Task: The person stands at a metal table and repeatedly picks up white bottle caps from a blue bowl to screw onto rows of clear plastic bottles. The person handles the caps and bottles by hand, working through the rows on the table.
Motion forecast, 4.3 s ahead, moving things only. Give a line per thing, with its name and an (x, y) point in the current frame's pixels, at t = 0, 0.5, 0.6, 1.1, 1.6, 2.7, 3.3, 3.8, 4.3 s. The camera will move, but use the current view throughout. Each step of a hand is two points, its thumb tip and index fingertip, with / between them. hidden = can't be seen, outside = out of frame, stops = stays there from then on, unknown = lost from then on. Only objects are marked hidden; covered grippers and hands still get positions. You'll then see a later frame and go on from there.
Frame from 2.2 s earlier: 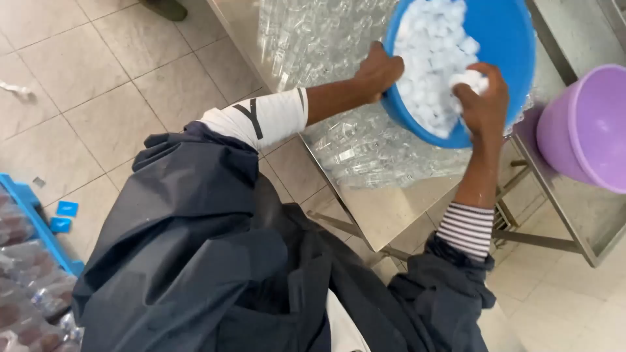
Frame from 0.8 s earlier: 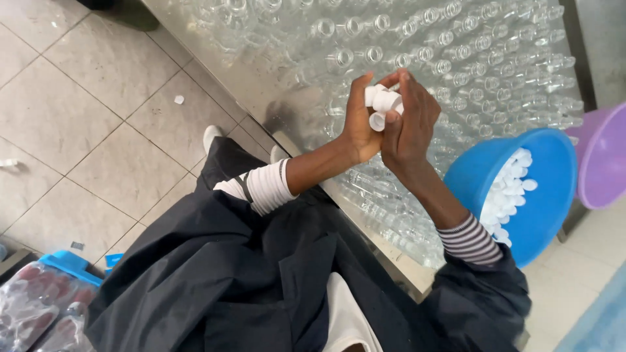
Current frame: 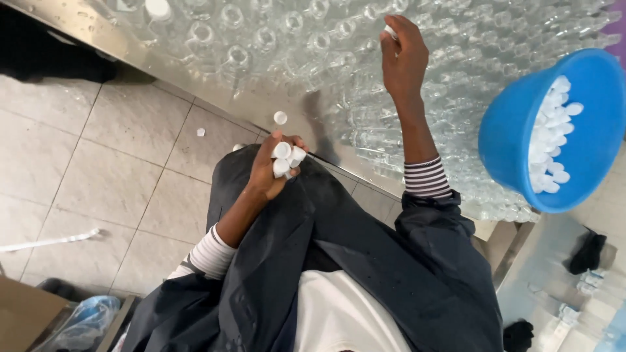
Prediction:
handful of white bottle caps: (287, 159) (281, 153) (307, 134) (277, 150) (226, 152) (251, 147) (283, 136) (285, 134) (277, 123)
white bottle cap: (390, 32) (369, 45) (370, 45) (376, 41) (369, 42) stops
left hand: (275, 134)/(290, 148) (292, 141)/(291, 145) (319, 136)/(312, 136) (278, 133)/(283, 135) (214, 133)/(225, 137) (248, 126)/(252, 133) (288, 116)/(289, 125) (279, 108)/(286, 122) (278, 95)/(280, 111)
right hand: (385, 35)/(386, 19) (368, 56)/(371, 31) (368, 55)/(370, 24) (370, 41)/(373, 37) (378, 35)/(378, 28) (372, 35)/(367, 44) (297, 131)/(305, 110) (339, 60)/(352, 49) (356, 36)/(339, 44)

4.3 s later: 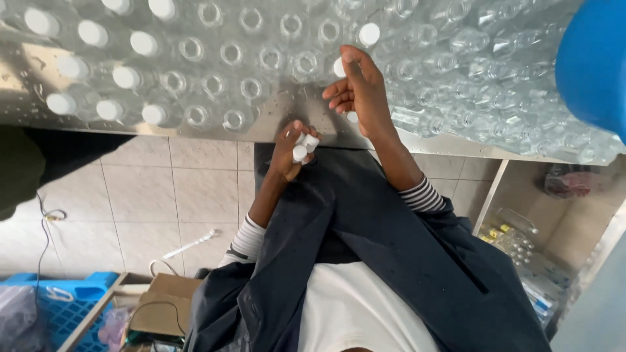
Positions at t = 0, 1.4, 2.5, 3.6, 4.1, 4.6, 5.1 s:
handful of white bottle caps: (305, 148) (290, 156) (284, 149) (278, 147) (273, 151) (282, 147) (282, 147)
white bottle cap: hidden (316, 78) (309, 61) stops
white bottle cap: hidden hidden hidden (269, 117) (253, 88) stops
left hand: (298, 122)/(306, 133) (294, 132)/(297, 139) (295, 124)/(297, 130) (280, 125)/(281, 132) (283, 132)/(280, 139) (294, 131)/(288, 136) (283, 122)/(285, 129)
right hand: (349, 56)/(340, 48) (314, 89)/(319, 64) (314, 49)/(317, 50) (266, 125)/(264, 100) (252, 91)/(268, 65) (247, 78)/(252, 79) (278, 136)/(286, 111)

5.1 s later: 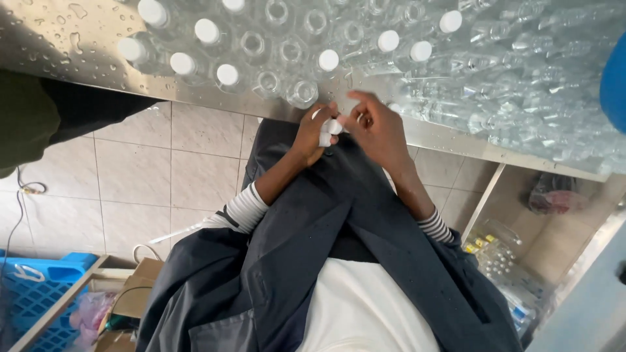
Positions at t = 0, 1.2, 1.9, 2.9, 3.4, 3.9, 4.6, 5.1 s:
handful of white bottle caps: (329, 130) (291, 146) (295, 142) (317, 150) (311, 142) (317, 133) (308, 133) (295, 137)
white bottle cap: (346, 104) (307, 91) (310, 87) stops
white bottle cap: hidden hidden hidden hidden hidden hidden (292, 94) (262, 82)
left hand: (334, 104)/(334, 112) (294, 122)/(300, 131) (298, 111)/(306, 125) (316, 120)/(327, 147) (315, 111)/(321, 138) (323, 115)/(332, 128) (324, 132)/(317, 119) (306, 130)/(307, 124)
right hand: (341, 114)/(350, 90) (307, 86)/(304, 75) (301, 86)/(296, 78) (353, 43)/(365, 8) (362, 19)/(354, 12) (361, 26)/(354, 16) (293, 104)/(294, 84) (268, 77)/(272, 50)

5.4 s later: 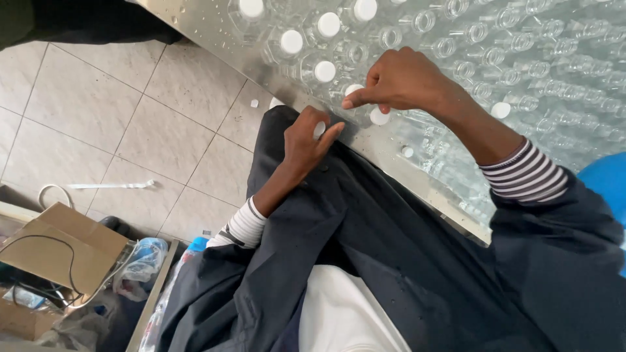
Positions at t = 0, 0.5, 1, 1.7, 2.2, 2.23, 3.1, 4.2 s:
handful of white bottle caps: (319, 130) (331, 112) (330, 126) (330, 148) (327, 138) (326, 138) (316, 139) (330, 135)
white bottle cap: hidden hidden (341, 147) (380, 73) (397, 78) (394, 78) (386, 78) (386, 74)
left hand: (340, 123)/(328, 123) (346, 102)/(334, 104) (347, 146)/(324, 107) (351, 146)/(338, 108) (346, 134)/(338, 104) (346, 135)/(337, 104) (334, 132)/(323, 103) (335, 140)/(336, 126)
right hand: (343, 104)/(379, 110) (343, 101)/(373, 106) (338, 153)/(345, 129) (378, 81)/(381, 62) (393, 88)/(393, 55) (390, 90)/(391, 54) (385, 80)/(405, 75) (384, 79)/(404, 66)

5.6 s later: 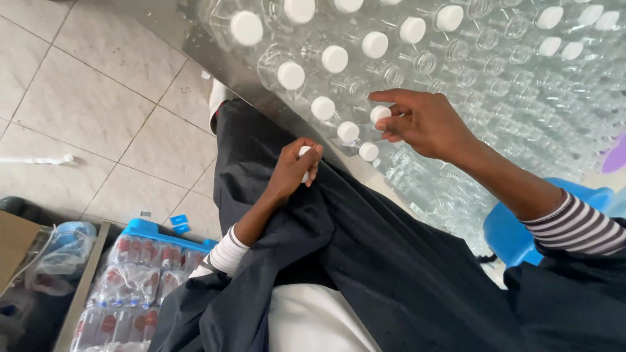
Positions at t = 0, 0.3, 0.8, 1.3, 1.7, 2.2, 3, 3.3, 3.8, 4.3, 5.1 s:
handful of white bottle caps: (305, 161) (310, 149) hidden hidden hidden hidden hidden (325, 193) hidden hidden hidden
white bottle cap: hidden hidden (345, 177) (403, 106) (404, 110) (408, 105) (397, 99) stops
white bottle cap: hidden hidden hidden hidden hidden hidden hidden hidden (371, 216) (439, 127) (452, 131)
white bottle cap: hidden hidden hidden hidden hidden hidden hidden hidden hidden (310, 164) (331, 173)
left hand: (320, 149)/(321, 159) (323, 152)/(323, 154) (344, 185)/(357, 165) (352, 195)/(360, 149) (342, 188)/(351, 161) (327, 173)/(332, 160) (322, 162)/(328, 155) (349, 157)/(360, 156) (355, 143)/(366, 156) (372, 170)/(376, 179) (399, 171)/(394, 181)
right hand: (381, 124)/(372, 99) (380, 123)/(373, 100) (346, 193)/(346, 173) (399, 115)/(408, 97) (404, 120)/(417, 100) (412, 102)/(423, 117) (401, 100)/(414, 114) (353, 190)/(365, 172) (366, 216)/(375, 197) (432, 127)/(438, 112) (446, 130)/(449, 130)

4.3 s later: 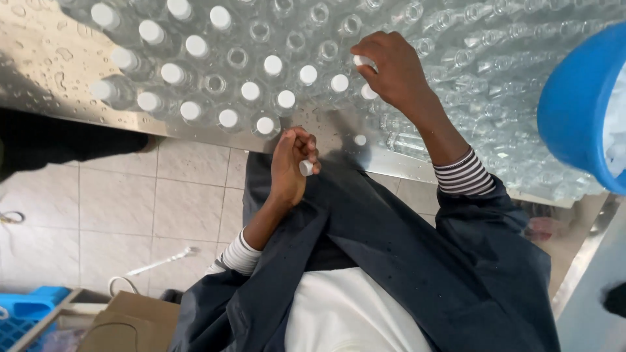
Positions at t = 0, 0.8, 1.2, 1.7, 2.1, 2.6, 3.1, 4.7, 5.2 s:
white bottle cap: (306, 168) (316, 155) (314, 146) (327, 159) (341, 159) (339, 149) (333, 44) stops
white bottle cap: (360, 140) (360, 140) (360, 140) (360, 140) (360, 140) (360, 140) (360, 140) hidden (328, 134)
left hand: (293, 133)/(307, 140) (326, 122)/(330, 134) (319, 116)/(322, 124) (329, 127)/(332, 134) (339, 125)/(344, 132) (305, 129)/(325, 109) (313, 142)/(325, 125) (364, 146)/(369, 144) (325, 141)/(304, 113)
right hand: (359, 66)/(354, 51) (357, 59)/(367, 58) (353, 61)/(366, 60) (359, 73)/(360, 59) (364, 65)/(364, 56) (335, 163)/(325, 141) (320, 41)/(331, 39) unknown

